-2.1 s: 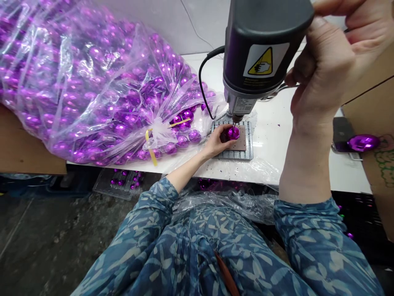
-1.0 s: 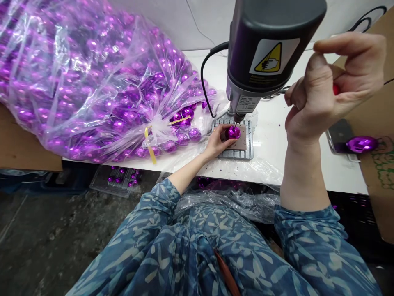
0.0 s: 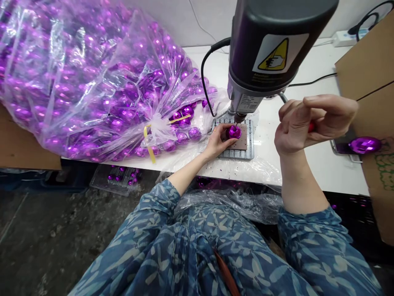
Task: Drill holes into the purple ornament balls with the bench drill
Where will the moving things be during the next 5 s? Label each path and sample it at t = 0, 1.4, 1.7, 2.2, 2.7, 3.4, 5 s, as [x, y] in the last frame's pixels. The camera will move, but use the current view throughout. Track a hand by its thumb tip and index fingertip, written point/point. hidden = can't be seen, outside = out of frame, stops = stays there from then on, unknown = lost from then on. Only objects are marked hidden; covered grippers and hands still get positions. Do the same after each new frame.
purple ornament ball: hidden hidden [199, 111] [220, 131] [229, 128] [234, 132] [234, 131]
drill feed lever with red grip: [284, 99] [294, 82] [292, 82] [291, 84] [292, 85] [293, 85] [283, 99]
left hand: [237, 139]/[232, 127] [194, 115]/[194, 107] [201, 120]/[197, 103] [218, 130]/[217, 122] [228, 130]/[226, 122] [238, 138]/[234, 127] [237, 139]/[234, 127]
right hand: [301, 109]/[302, 104] [325, 7]/[331, 2] [324, 11]/[335, 5] outside/[338, 6] [326, 6]/[329, 11] [331, 1]/[327, 14] [297, 111]/[298, 107]

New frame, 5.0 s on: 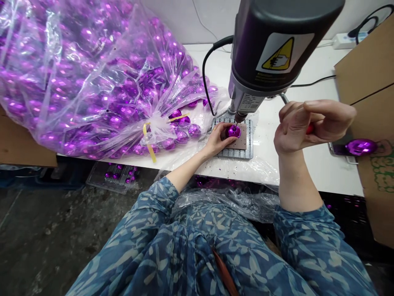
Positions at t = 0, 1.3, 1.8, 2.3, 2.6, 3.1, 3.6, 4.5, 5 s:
purple ornament ball: hidden hidden [199, 103] [220, 131] [226, 126] [233, 130] stops
drill feed lever with red grip: [285, 99] [296, 80] [295, 82] [294, 84] [296, 83] [294, 84] [294, 85] [286, 96] [285, 98]
left hand: [237, 138]/[234, 126] [199, 116]/[204, 111] [201, 109]/[199, 98] [219, 130]/[216, 124] [226, 130]/[222, 122] [234, 138]/[231, 125] stops
right hand: [299, 112]/[300, 107] [332, 9]/[340, 3] unknown

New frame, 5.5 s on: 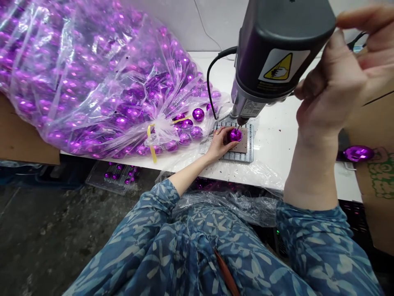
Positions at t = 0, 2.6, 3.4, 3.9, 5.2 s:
purple ornament ball: [198, 114] [235, 135] [235, 136] [235, 136] hidden
drill feed lever with red grip: [292, 94] [293, 92] [287, 104] [284, 108] [297, 87]
left hand: [238, 142]/[235, 129] [235, 143]/[235, 129] [235, 143]/[234, 129] [235, 144]/[234, 130] [207, 109]/[210, 105]
right hand: [325, 33]/[333, 31] [327, 24]/[324, 26] [305, 99]/[307, 92] [287, 122]/[286, 118] [323, 22]/[335, 16]

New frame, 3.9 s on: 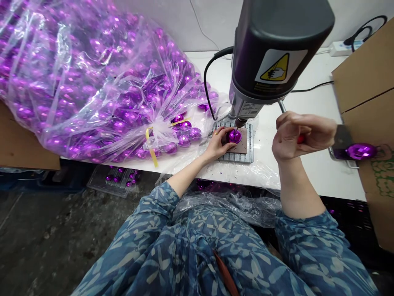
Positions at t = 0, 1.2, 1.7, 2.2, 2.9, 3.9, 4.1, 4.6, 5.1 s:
purple ornament ball: hidden hidden [202, 106] [211, 133] [230, 133] [235, 136] stops
drill feed lever with red grip: [283, 108] [297, 87] [297, 87] [294, 90] [293, 93] [293, 94] [291, 98] [288, 102] [285, 107]
left hand: [235, 144]/[234, 130] [205, 110]/[209, 106] [205, 107]/[205, 109] [215, 138]/[210, 121] [232, 138]/[228, 124] [237, 144]/[233, 129] stops
right hand: [286, 123]/[286, 118] [322, 18]/[335, 12] [327, 22]/[326, 20] [325, 24]/[330, 17] [323, 20]/[328, 22] [323, 16]/[328, 27] [326, 50]/[320, 50] [311, 92]/[310, 88] [300, 117]/[304, 110]

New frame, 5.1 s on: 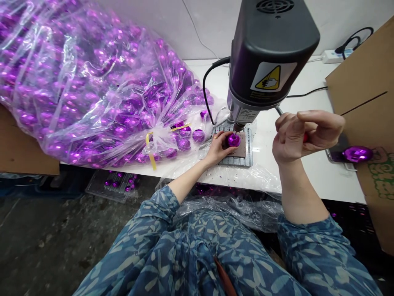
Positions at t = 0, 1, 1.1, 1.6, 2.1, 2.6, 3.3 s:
purple ornament ball: [233, 140] [226, 157] [227, 186] hidden hidden hidden hidden
purple ornament ball: hidden hidden hidden hidden [201, 113] [208, 133] [210, 138]
drill feed lever with red grip: [280, 113] [286, 98] [285, 100] [285, 98] [286, 98] stops
left hand: [236, 149]/[233, 134] [233, 167]/[228, 151] [230, 194]/[230, 179] [196, 129]/[203, 127] [204, 114]/[203, 106] [202, 121]/[214, 124] [201, 129]/[217, 133]
right hand: [294, 122]/[297, 115] [315, 33]/[314, 43] [311, 38]/[315, 45] [317, 38]/[317, 42] [319, 38]/[313, 45] [318, 36]/[317, 45] [315, 42]/[317, 45]

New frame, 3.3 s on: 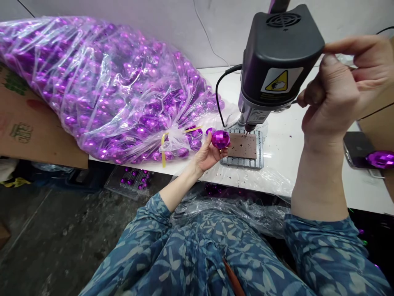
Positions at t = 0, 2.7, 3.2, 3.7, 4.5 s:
purple ornament ball: hidden [209, 135] [209, 121] [222, 138] [239, 138]
left hand: [212, 131]/[228, 134] [204, 134]/[207, 132] [212, 124]/[213, 117] [217, 130]/[220, 132] [241, 142]/[235, 134]
right hand: [320, 50]/[323, 52] [309, 55]/[328, 56] unknown

